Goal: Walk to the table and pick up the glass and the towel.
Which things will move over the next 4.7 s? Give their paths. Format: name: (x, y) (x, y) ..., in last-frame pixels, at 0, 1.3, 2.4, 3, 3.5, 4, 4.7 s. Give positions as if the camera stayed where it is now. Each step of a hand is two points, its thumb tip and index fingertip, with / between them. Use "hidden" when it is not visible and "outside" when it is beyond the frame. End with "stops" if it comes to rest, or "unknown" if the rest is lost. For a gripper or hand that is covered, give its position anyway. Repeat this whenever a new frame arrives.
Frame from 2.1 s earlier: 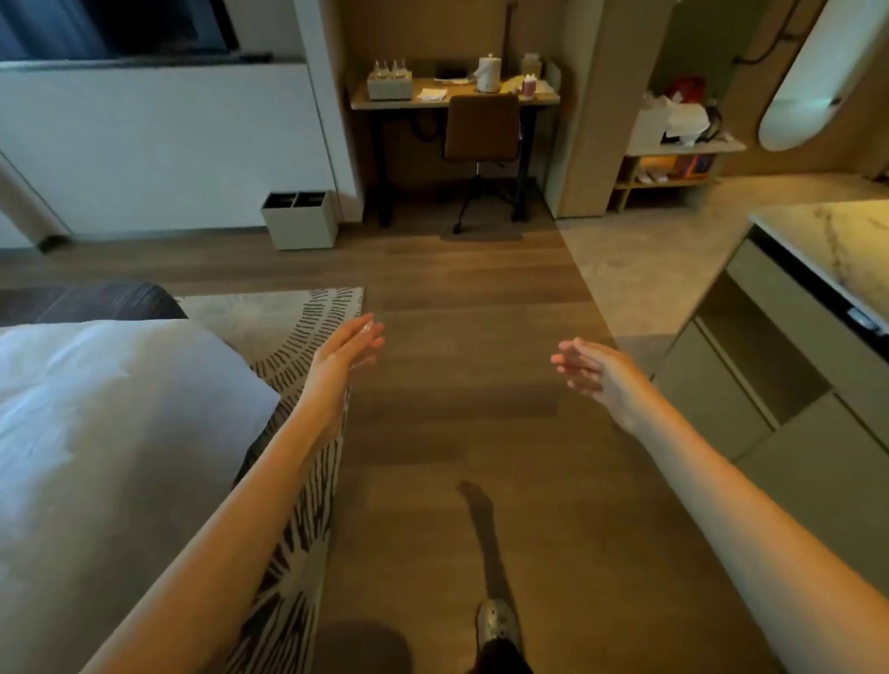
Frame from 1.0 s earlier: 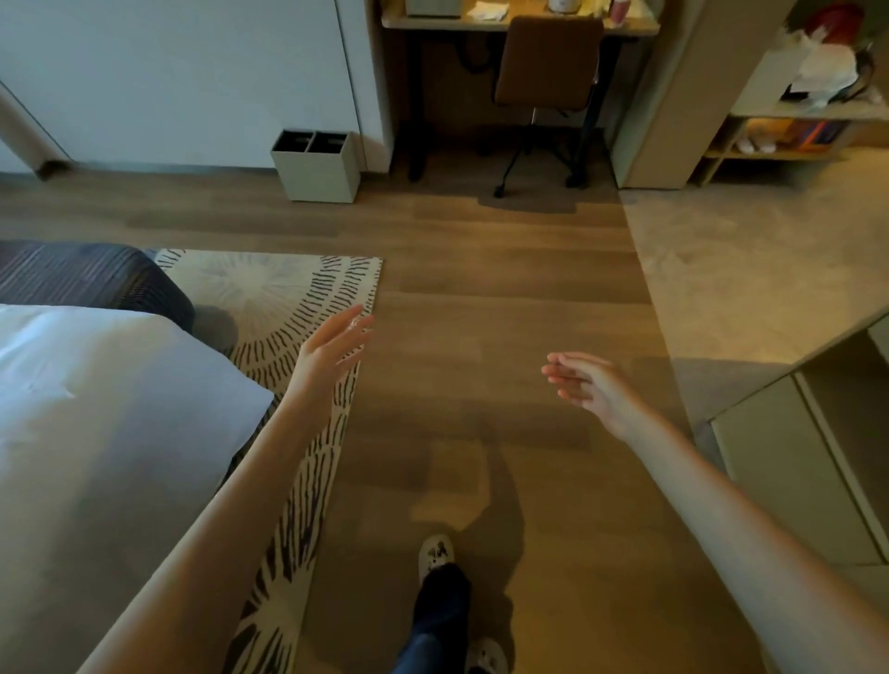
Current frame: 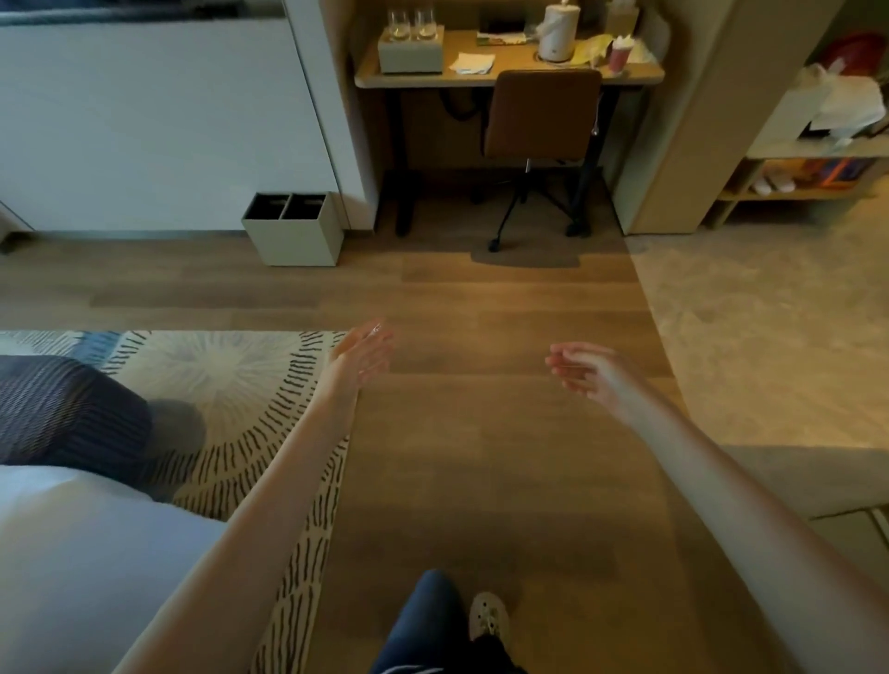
left hand: (381, 331)/(384, 324) (414, 118)/(424, 123) (416, 49)/(424, 56) (414, 20)/(420, 26) (413, 3)/(417, 8) (420, 4)/(418, 4) (432, 26)/(416, 21)
right hand: (564, 357)/(550, 351) (522, 127)/(515, 126) (492, 59)/(487, 63) (482, 26)/(478, 32) (466, 6)/(464, 14) (469, 6)/(467, 13) (470, 20)/(465, 22)

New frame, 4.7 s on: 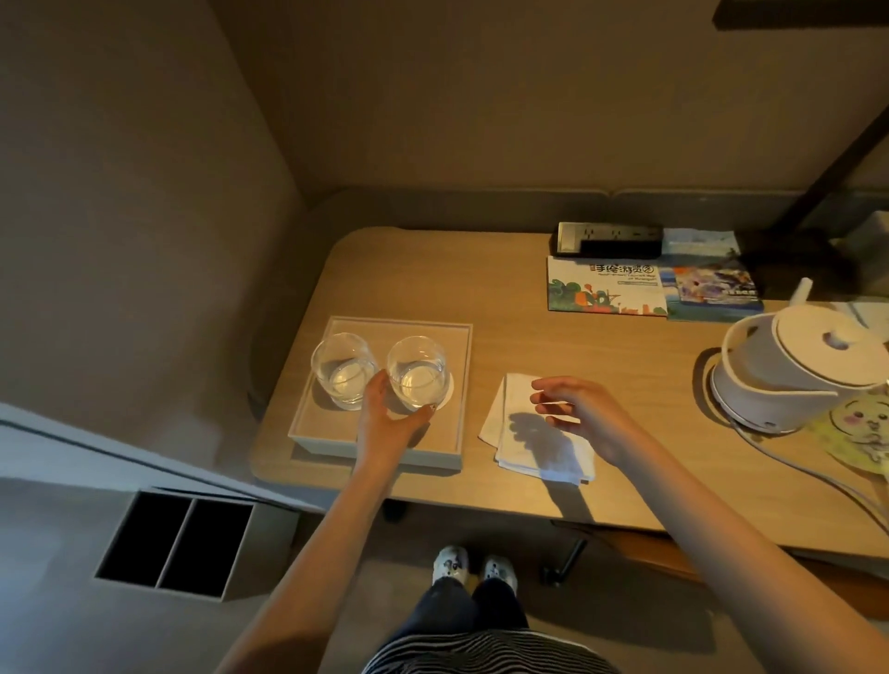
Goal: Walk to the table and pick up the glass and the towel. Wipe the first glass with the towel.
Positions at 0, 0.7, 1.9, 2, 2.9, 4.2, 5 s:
clear drinking glass: (418, 371) (417, 369) (471, 370) (468, 366) (472, 357) (463, 338) (475, 349)
small white towel: (536, 428) (539, 428) (514, 368) (507, 378) (516, 378) (492, 357) (504, 330)
left hand: (431, 410)/(391, 372) (447, 394)/(400, 351) (462, 337)/(482, 362) (462, 333)/(482, 356) (452, 325)/(472, 349) (455, 311)/(470, 327) (438, 305)/(483, 317)
right hand: (546, 391)/(530, 387) (544, 441)/(596, 426) (509, 350)/(506, 352) (492, 370)/(489, 367) (506, 357)/(501, 348) (465, 387)/(452, 359) (490, 328)/(479, 320)

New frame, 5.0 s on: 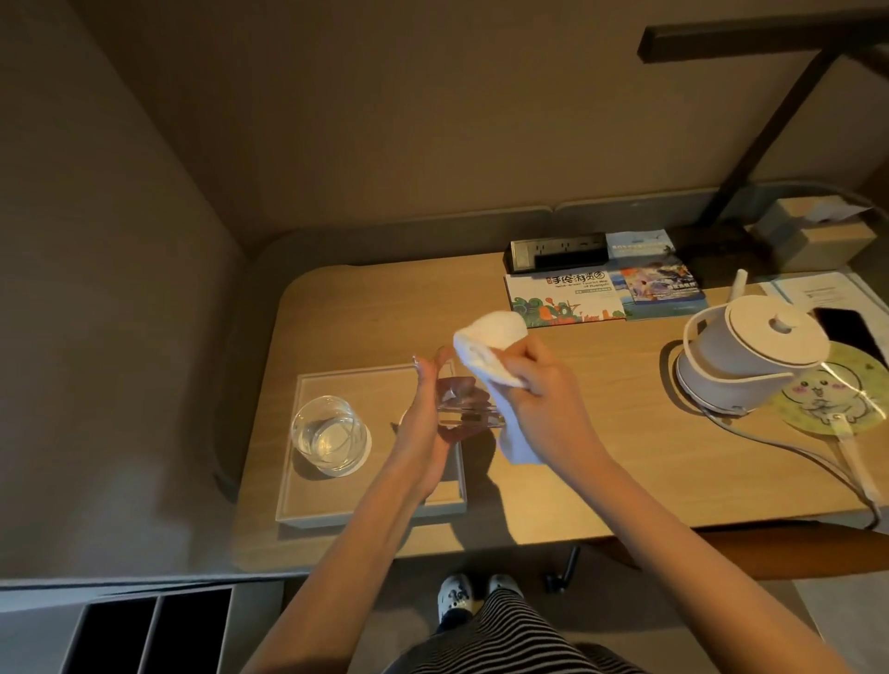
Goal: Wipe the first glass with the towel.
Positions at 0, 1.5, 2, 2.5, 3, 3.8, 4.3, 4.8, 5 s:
clear drinking glass: (468, 393) (459, 363) (471, 360) (464, 349) (473, 339) (426, 343) (442, 359) (443, 352) (438, 368)
small white towel: (497, 372) (518, 373) (514, 436) (499, 430) (496, 430) (483, 371) (475, 308) (496, 357) (495, 379)
left hand: (425, 357)/(470, 360) (419, 343)/(457, 347) (424, 341)/(460, 332) (424, 336)/(471, 336) (489, 382)/(459, 326) (368, 326)/(438, 333) (407, 328)/(436, 334) (395, 324)/(445, 321) (418, 327)/(456, 333)
right hand: (486, 376)/(473, 369) (506, 351)/(501, 323) (511, 383)/(491, 375) (504, 376)/(479, 384) (523, 381)/(481, 379) (474, 382)/(475, 337) (458, 376)/(444, 350) (488, 346)/(481, 338) (490, 369)/(487, 394)

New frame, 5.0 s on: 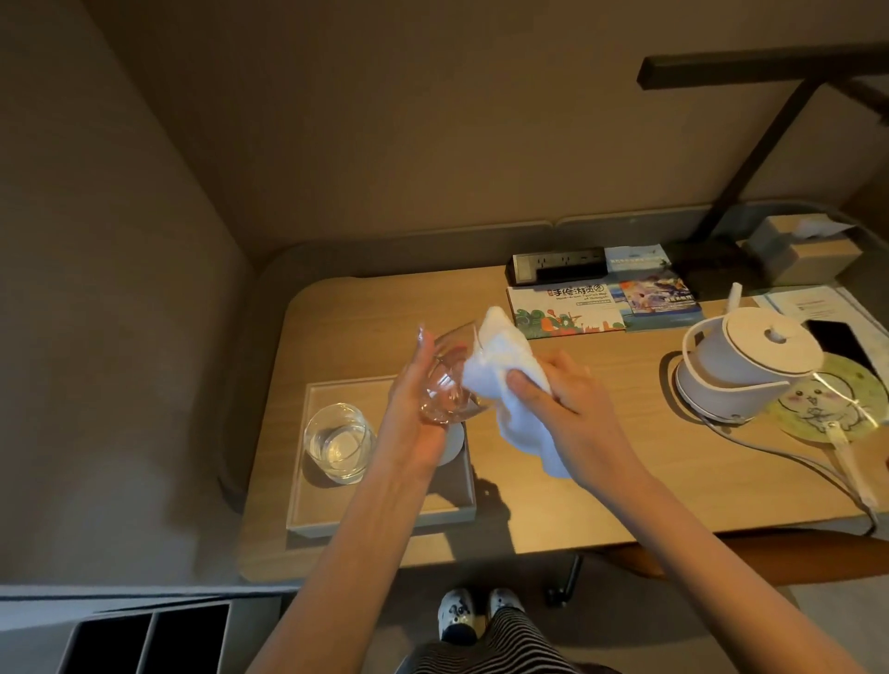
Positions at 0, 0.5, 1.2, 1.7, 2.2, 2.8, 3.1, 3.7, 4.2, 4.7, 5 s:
clear drinking glass: (454, 374) (462, 384) (481, 357) (494, 350) (508, 346) (500, 374) (490, 352) (499, 356) (505, 383) (489, 377) (482, 385)
small white towel: (511, 384) (515, 401) (519, 376) (541, 367) (540, 358) (553, 378) (535, 366) (551, 368) (564, 377) (542, 388) (537, 390)
left hand: (436, 334)/(470, 341) (451, 319)/(468, 338) (437, 324)/(466, 319) (494, 343)/(471, 314) (471, 295)/(491, 304) (508, 375)/(489, 323) (445, 315)/(489, 346) (447, 333)/(469, 318) (497, 441)/(482, 339) (468, 352)/(473, 342) (491, 394)/(466, 340)
right hand: (507, 375)/(503, 399) (506, 399)/(476, 373) (510, 395)/(506, 365) (535, 360)/(525, 345) (499, 402)/(520, 368) (526, 346)/(518, 341) (494, 413)/(522, 358) (526, 393)/(530, 357) (526, 374)/(539, 351) (509, 420)/(512, 386) (510, 373)/(526, 345)

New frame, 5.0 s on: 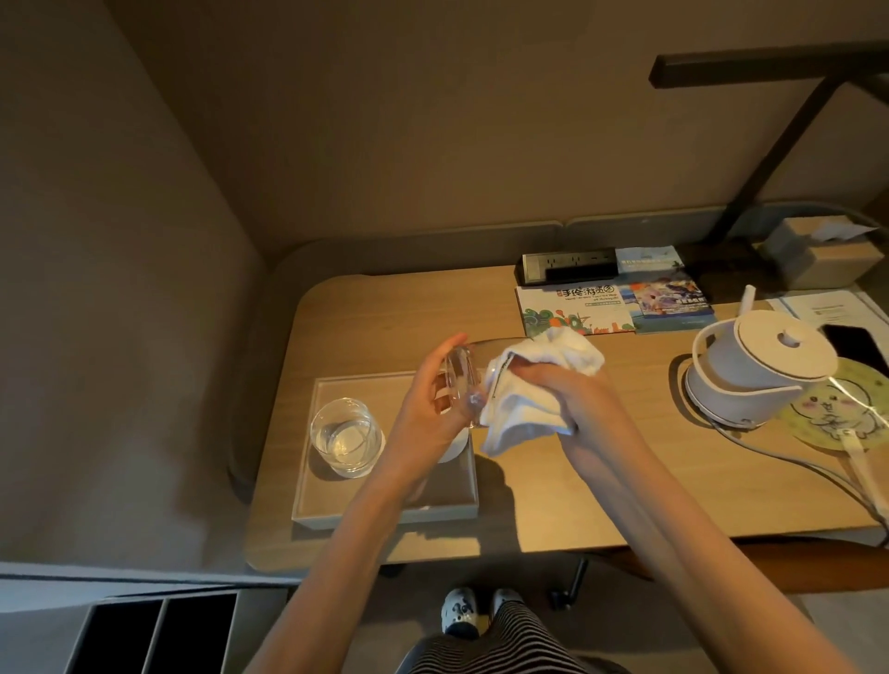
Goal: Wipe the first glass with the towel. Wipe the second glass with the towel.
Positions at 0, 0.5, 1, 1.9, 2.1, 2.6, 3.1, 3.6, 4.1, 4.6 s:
clear drinking glass: (485, 382) (483, 385) (449, 407) (442, 410) (427, 399) (407, 413) (397, 418) (396, 418) (409, 423) (421, 418)
small white towel: (538, 388) (531, 385) (569, 384) (508, 425) stops
left hand: (492, 390)/(470, 337) (489, 438)/(468, 366) (449, 437)/(442, 420) (458, 484)/(444, 443) (448, 494)/(433, 460) (423, 499)/(414, 480) (417, 499)/(412, 482) (417, 503)/(414, 484) (420, 502)/(416, 475) (358, 452)/(326, 401)
right hand: (512, 370)/(529, 343) (503, 376)/(514, 354) (554, 363)/(580, 370) (444, 443)/(470, 375) (433, 434)/(461, 365) (415, 457)/(437, 381) (406, 465)/(426, 387) (403, 467)/(429, 380) (424, 476)/(442, 405) (466, 432)/(469, 388)

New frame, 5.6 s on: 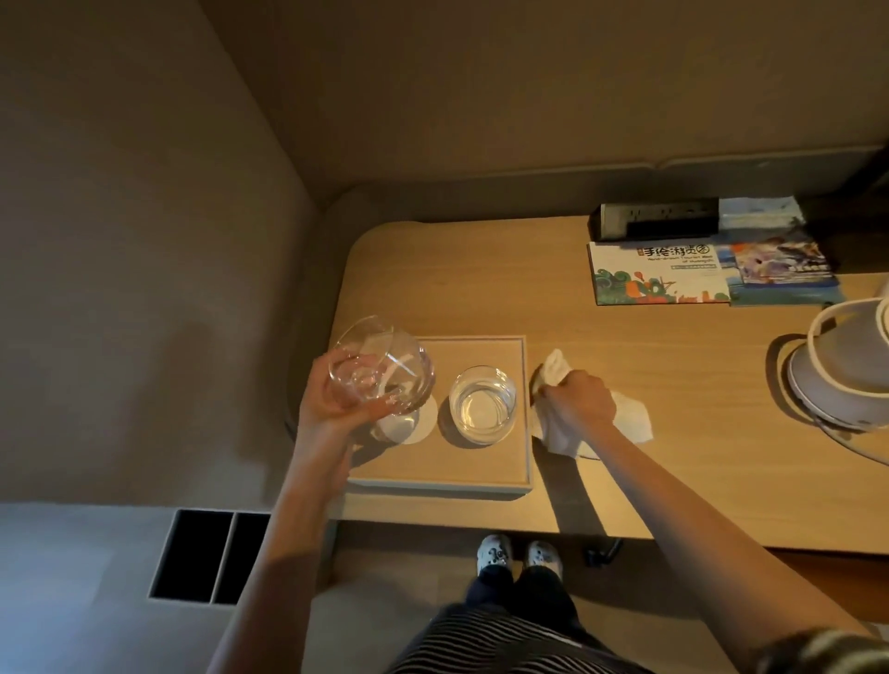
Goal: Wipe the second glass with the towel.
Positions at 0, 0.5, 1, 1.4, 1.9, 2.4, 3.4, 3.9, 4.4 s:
clear drinking glass: (382, 366) (518, 312) (580, 340) (586, 341) (572, 334) (570, 327) (542, 304) (525, 312) (519, 312)
small white towel: (589, 414) (641, 354) (741, 372) (720, 364) (713, 333) (736, 309) (702, 317) (645, 304) (629, 318)
left hand: (403, 408)/(365, 352) (530, 309)/(532, 305) (599, 332)/(568, 317) (595, 329)/(577, 328) (530, 291)/(595, 318) (531, 276)/(616, 307) (554, 306)/(576, 307) (485, 299)/(526, 296) (525, 306)/(555, 308)
right hand: (545, 384)/(561, 398) (603, 337)/(595, 319) (652, 322)/(638, 292) (653, 303)/(636, 281) (625, 333)/(612, 305) (641, 363)/(630, 311) (589, 355)/(567, 318) (582, 342)/(570, 301) (571, 344)/(559, 301)

